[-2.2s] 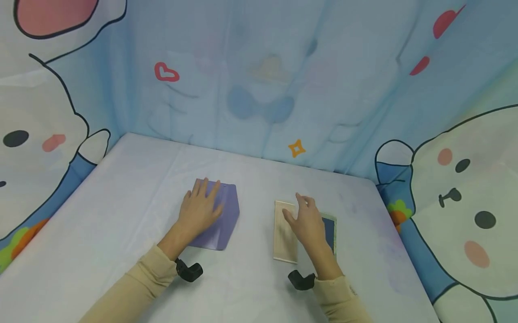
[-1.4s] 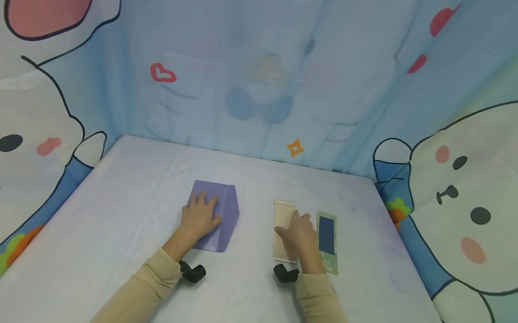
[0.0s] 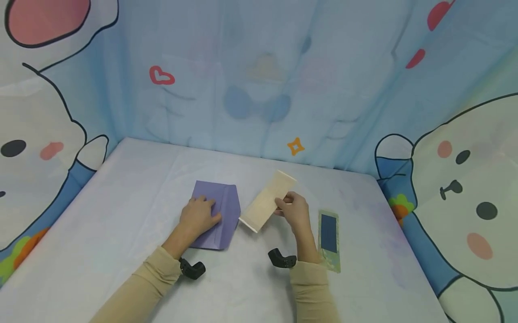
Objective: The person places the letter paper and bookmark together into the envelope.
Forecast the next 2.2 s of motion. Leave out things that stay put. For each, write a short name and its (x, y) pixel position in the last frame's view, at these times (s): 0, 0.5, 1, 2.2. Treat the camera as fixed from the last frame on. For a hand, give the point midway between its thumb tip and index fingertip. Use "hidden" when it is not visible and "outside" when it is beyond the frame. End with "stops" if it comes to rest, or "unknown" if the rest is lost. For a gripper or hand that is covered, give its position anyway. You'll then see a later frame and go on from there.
folded cream letter paper: hidden (248, 204) (236, 211) (232, 214)

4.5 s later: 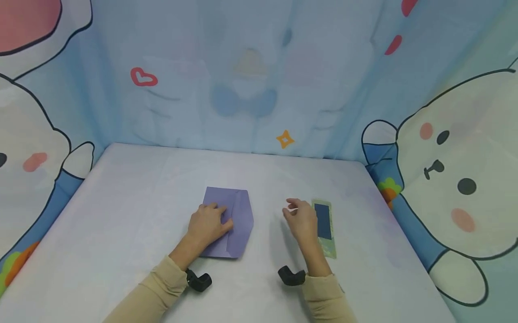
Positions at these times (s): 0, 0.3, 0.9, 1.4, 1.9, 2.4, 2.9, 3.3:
green and blue bookmark: (325, 229) (325, 229) (323, 227) (322, 228) (311, 223) (277, 209) (250, 216) (242, 219)
right hand: (298, 204) (334, 219) (339, 225) (339, 223) (335, 215) (305, 202) (274, 205) (263, 211)

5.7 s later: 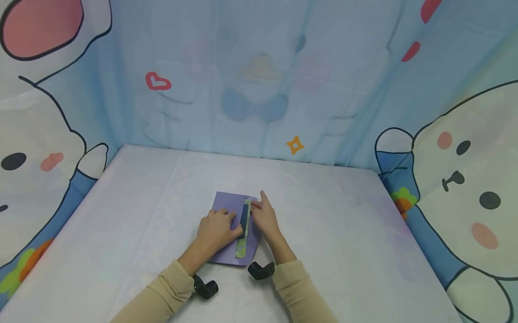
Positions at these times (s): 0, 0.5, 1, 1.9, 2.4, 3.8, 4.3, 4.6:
right hand: (271, 196) (268, 197) (269, 201) (268, 240) (269, 234) (273, 192) (271, 205) (270, 212)

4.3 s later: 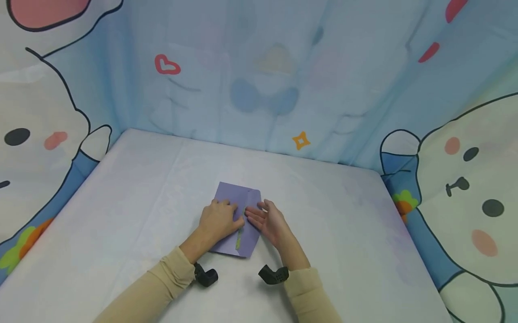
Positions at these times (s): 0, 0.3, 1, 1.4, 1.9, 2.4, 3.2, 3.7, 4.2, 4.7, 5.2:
green and blue bookmark: (242, 224) (241, 229) (239, 238) hidden hidden hidden hidden hidden hidden hidden hidden
right hand: (275, 200) (274, 206) (273, 222) (271, 222) (276, 199) (274, 193) (272, 219) (271, 215) (270, 206) (265, 215) (271, 199)

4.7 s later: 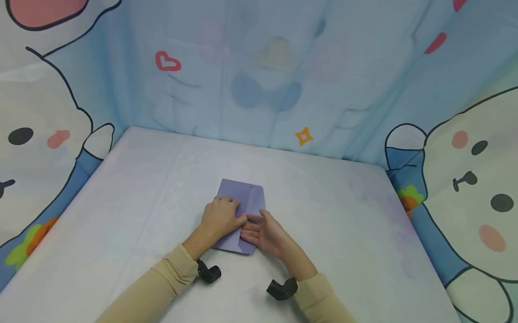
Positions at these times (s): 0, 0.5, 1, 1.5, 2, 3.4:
left hand: (256, 207) (256, 207) (257, 208) (257, 208) (254, 193) (278, 178)
right hand: (268, 212) (273, 196) (279, 187) (282, 181) stops

